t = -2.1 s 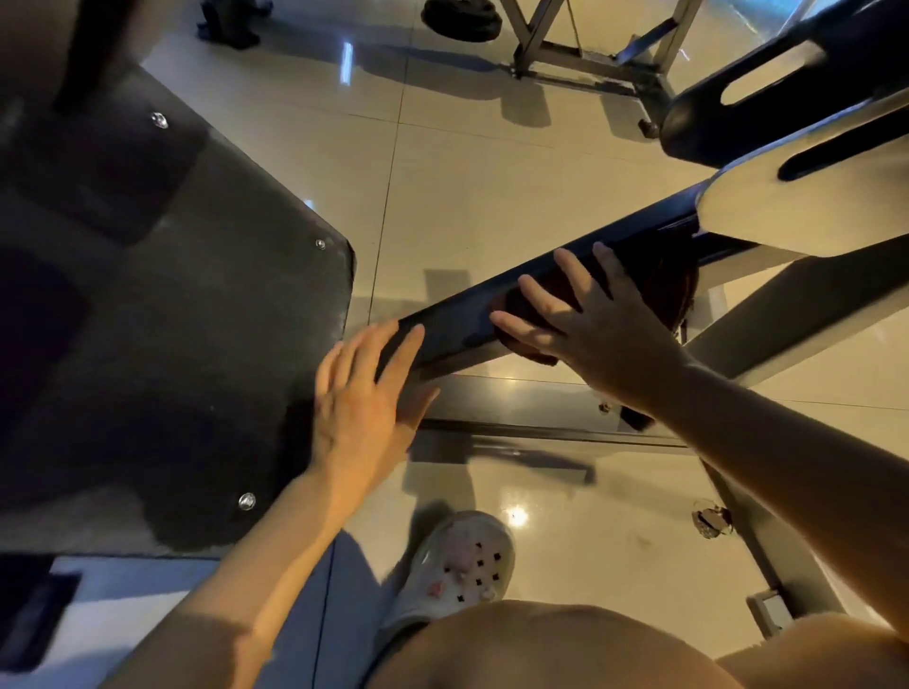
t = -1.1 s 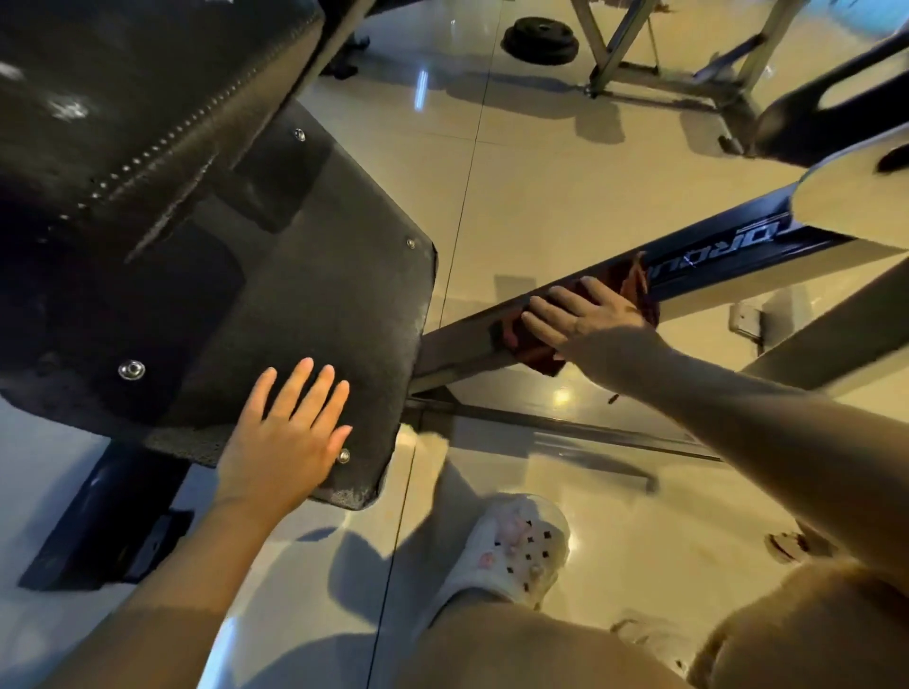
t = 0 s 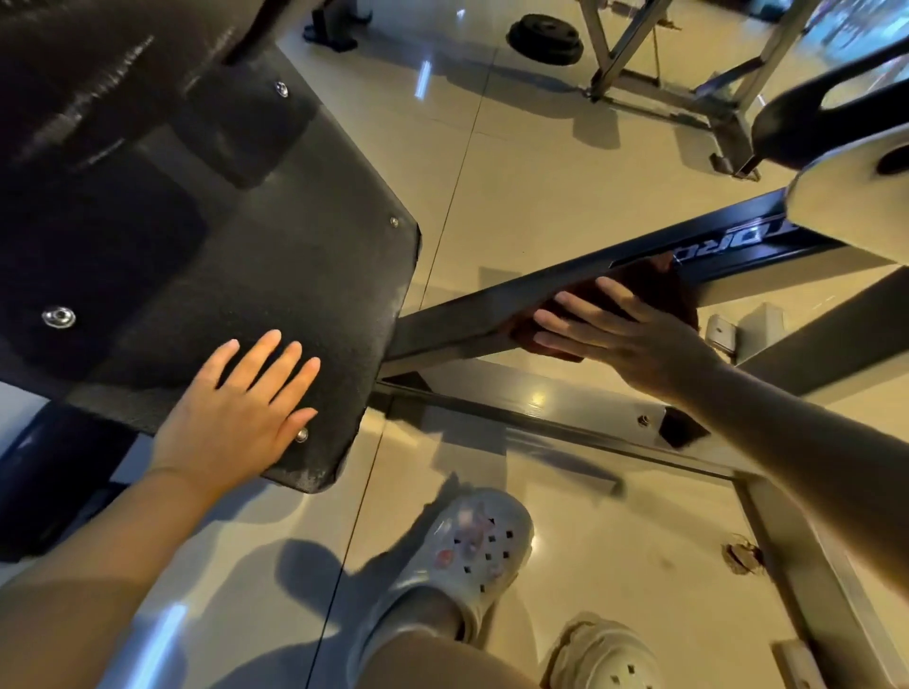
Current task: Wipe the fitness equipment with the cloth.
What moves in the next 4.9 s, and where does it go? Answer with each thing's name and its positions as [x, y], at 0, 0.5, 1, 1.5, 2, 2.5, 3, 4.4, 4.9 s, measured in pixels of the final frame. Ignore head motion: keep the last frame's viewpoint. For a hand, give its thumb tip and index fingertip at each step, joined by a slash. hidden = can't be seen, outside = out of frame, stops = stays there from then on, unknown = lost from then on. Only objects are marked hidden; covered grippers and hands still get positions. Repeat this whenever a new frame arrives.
reddish-brown cloth: hidden hidden hidden [571, 305] [445, 330] [518, 310] [503, 317] [471, 332] [670, 295]
left hand: [301, 402]/[293, 352] [307, 416]/[295, 369] [307, 412]/[292, 367] [306, 412]/[289, 371] [305, 407]/[288, 369] [304, 406]/[285, 371] [306, 406]/[288, 370] [305, 405]/[287, 368] [344, 417]/[321, 400]

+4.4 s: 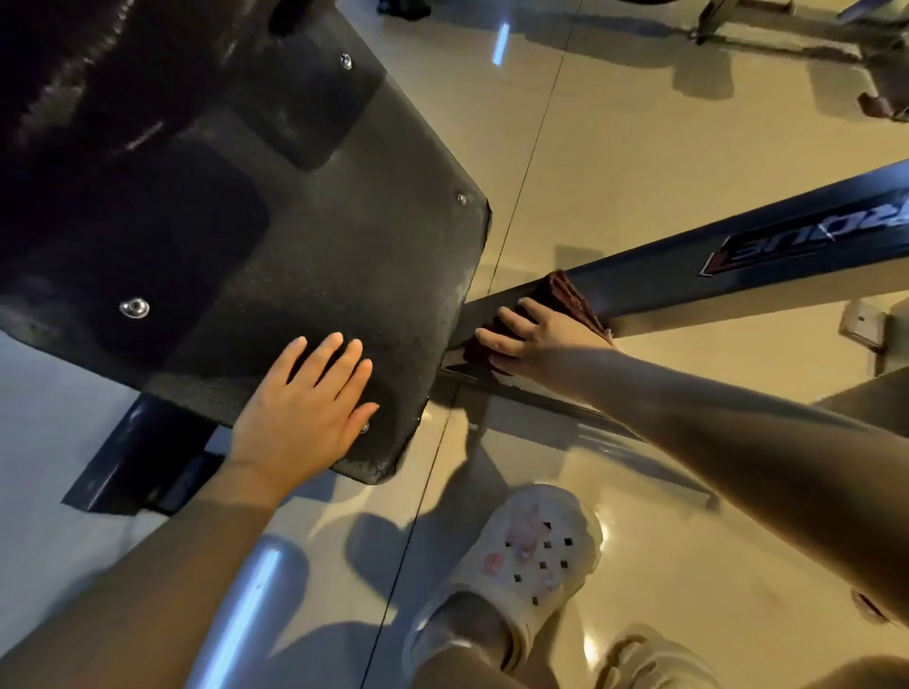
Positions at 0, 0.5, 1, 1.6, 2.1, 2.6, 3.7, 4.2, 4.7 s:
reddish-brown cloth: [543, 320] [809, 280] outside hidden hidden hidden hidden hidden hidden
left hand: [364, 395]/[348, 355] [401, 411]/[380, 390] outside unknown
right hand: [596, 368]/[486, 357] [834, 321]/[720, 303] outside unknown

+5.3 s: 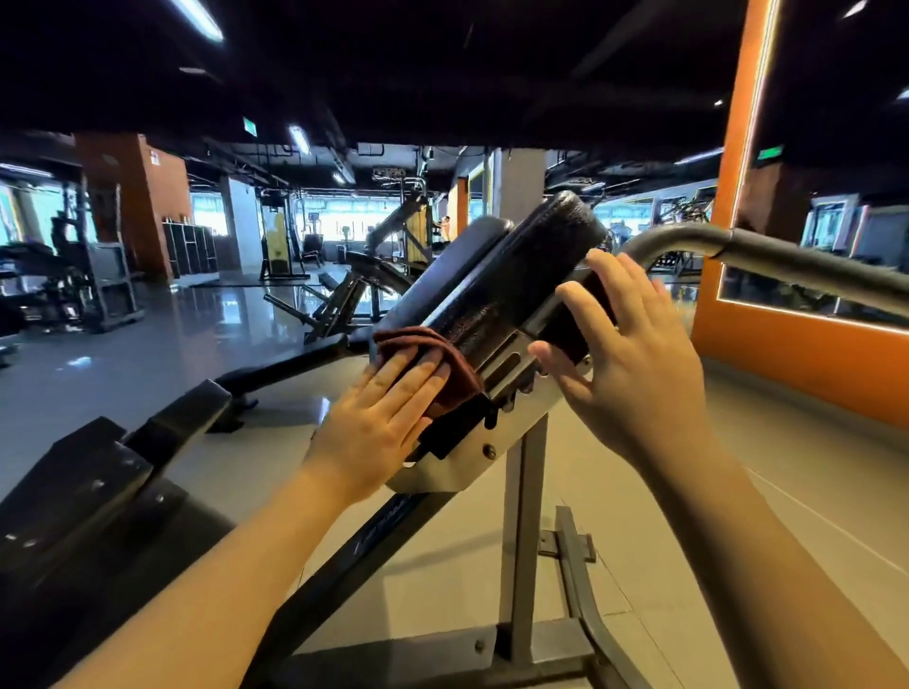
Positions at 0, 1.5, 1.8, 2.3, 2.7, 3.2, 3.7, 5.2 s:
reddish-brown cloth: [426, 369] [496, 276] [427, 321] [521, 242] [441, 305] [425, 322] [469, 296] [428, 290]
left hand: [427, 408]/[440, 358] [517, 309]/[541, 276] [428, 353]/[456, 302] [529, 205]/[557, 197] [445, 283]/[471, 252] [438, 300]/[465, 267] [492, 253]/[508, 227] [449, 283]/[469, 251]
right hand: [539, 338]/[566, 283] [530, 317]/[567, 295] [530, 315]/[567, 295] [550, 303]/[572, 298] [544, 303]/[567, 298] [523, 302]/[563, 296] [523, 299]/[559, 288] [545, 295]/[569, 292]

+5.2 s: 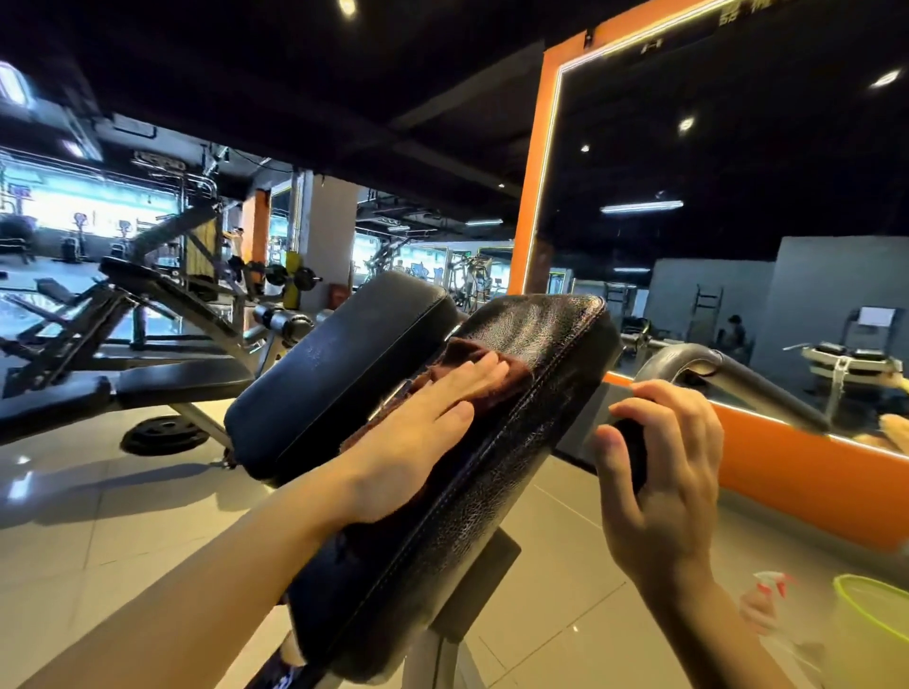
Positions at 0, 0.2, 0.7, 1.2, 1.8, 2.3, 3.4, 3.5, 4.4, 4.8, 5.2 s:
reddish-brown cloth: [443, 405] [407, 430] [489, 348] [391, 441] [433, 441] [504, 332] [499, 354] [490, 365] [461, 408] [380, 524] [523, 392]
left hand: [478, 399]/[507, 359] [446, 385]/[473, 358] [522, 351]/[553, 312] [431, 409]/[468, 367] [455, 461]/[501, 411] [547, 316]/[553, 289] [548, 324]/[555, 298] [528, 345]/[538, 305] [506, 361]/[514, 335] [438, 510]/[437, 432] [604, 367]/[597, 331]
right hand: [609, 424]/[611, 413] [611, 420]/[608, 413] [619, 431]/[620, 418] [617, 426]/[611, 422] [621, 438]/[615, 430] [625, 425]/[613, 422] [621, 422]/[602, 429] stops

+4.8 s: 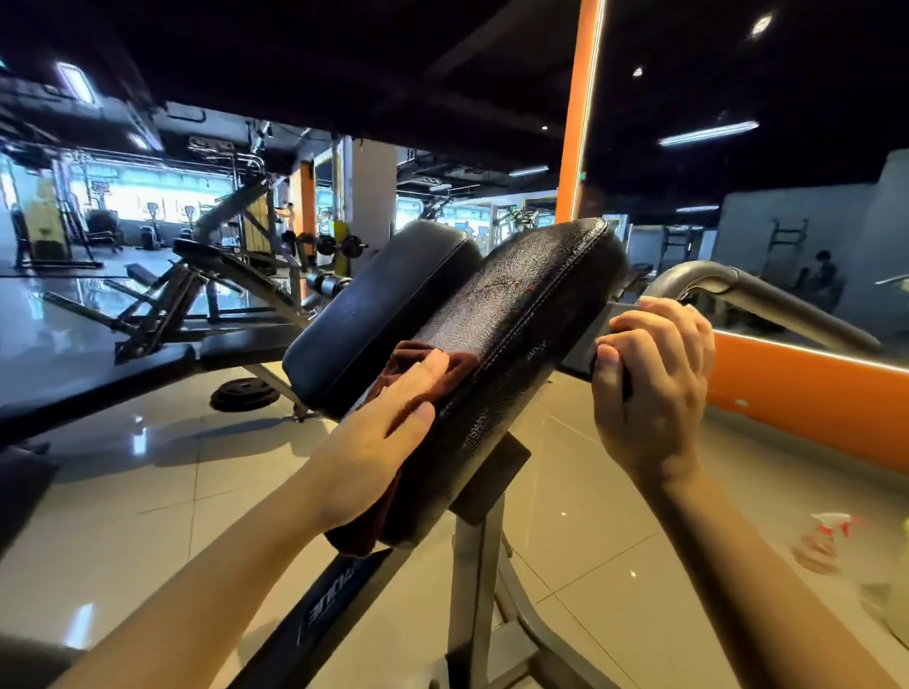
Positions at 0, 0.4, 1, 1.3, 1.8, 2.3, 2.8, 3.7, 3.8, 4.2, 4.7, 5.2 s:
reddish-brown cloth: [398, 419] [520, 308] [494, 355] [479, 367] [511, 316] [434, 431] [412, 442] [357, 590] [360, 600] [398, 447] [410, 377] [518, 315]
left hand: [442, 405]/[446, 348] [591, 277]/[592, 248] [525, 403]/[529, 370] [485, 435]/[508, 393] [536, 367]/[549, 322] [464, 483]/[477, 437] [457, 505]/[469, 455] [299, 495]/[350, 471] [307, 525]/[357, 501] [396, 406]/[401, 335] [414, 350]/[422, 327] [539, 287]/[542, 245]
right hand: [615, 335]/[611, 344] [611, 337]/[606, 341] [611, 333]/[602, 346] [609, 334]/[603, 346] [612, 332]/[609, 342] [611, 336]/[606, 346] [604, 338]/[606, 344] [413, 469]/[430, 469] [399, 493]/[400, 476] [407, 337]/[422, 309] [537, 333]/[545, 285] [566, 324]/[565, 282]

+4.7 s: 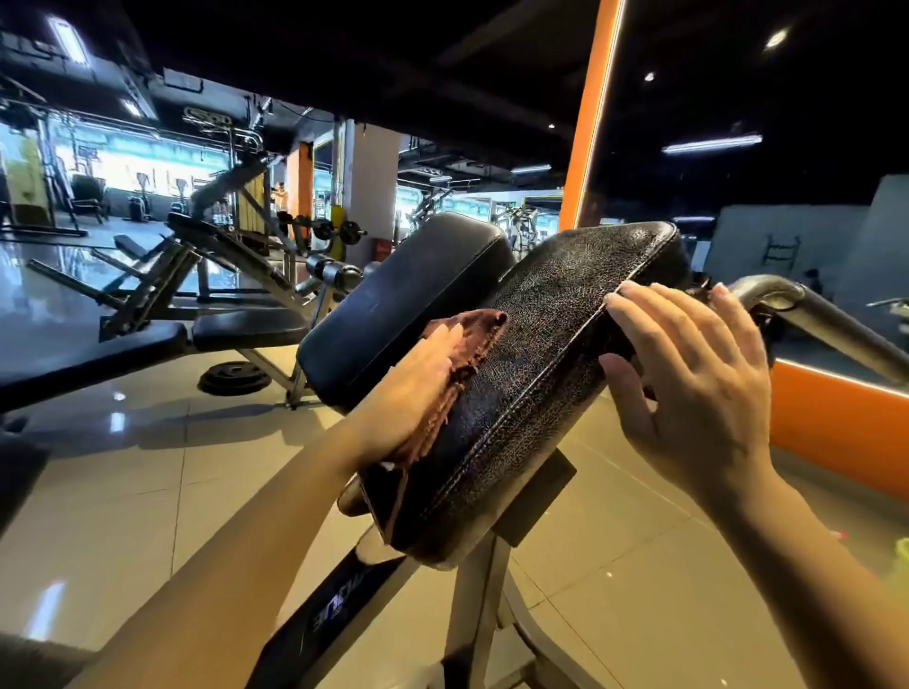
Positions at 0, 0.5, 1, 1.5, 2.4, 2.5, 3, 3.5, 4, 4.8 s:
reddish-brown cloth: [447, 381] [574, 322] [506, 337] [614, 294] [622, 316] [591, 351] [647, 278] [523, 443] [527, 440] [570, 377]
left hand: [456, 352]/[460, 327] [603, 294]/[603, 249] [514, 311]/[522, 275] [626, 276]/[640, 227] [626, 355]/[668, 277] [593, 409]/[628, 336] [659, 335]/[668, 285] [507, 511]/[541, 455] [509, 503]/[537, 448] [575, 373]/[606, 310]
right hand: [606, 345]/[615, 294] [640, 338]/[642, 292] [652, 351]/[650, 309] [665, 360]/[665, 311] [674, 362]/[693, 309] [671, 362]/[689, 311] [678, 353]/[689, 310] [676, 353]/[680, 324] [670, 356]/[679, 324] [678, 357]/[679, 326]

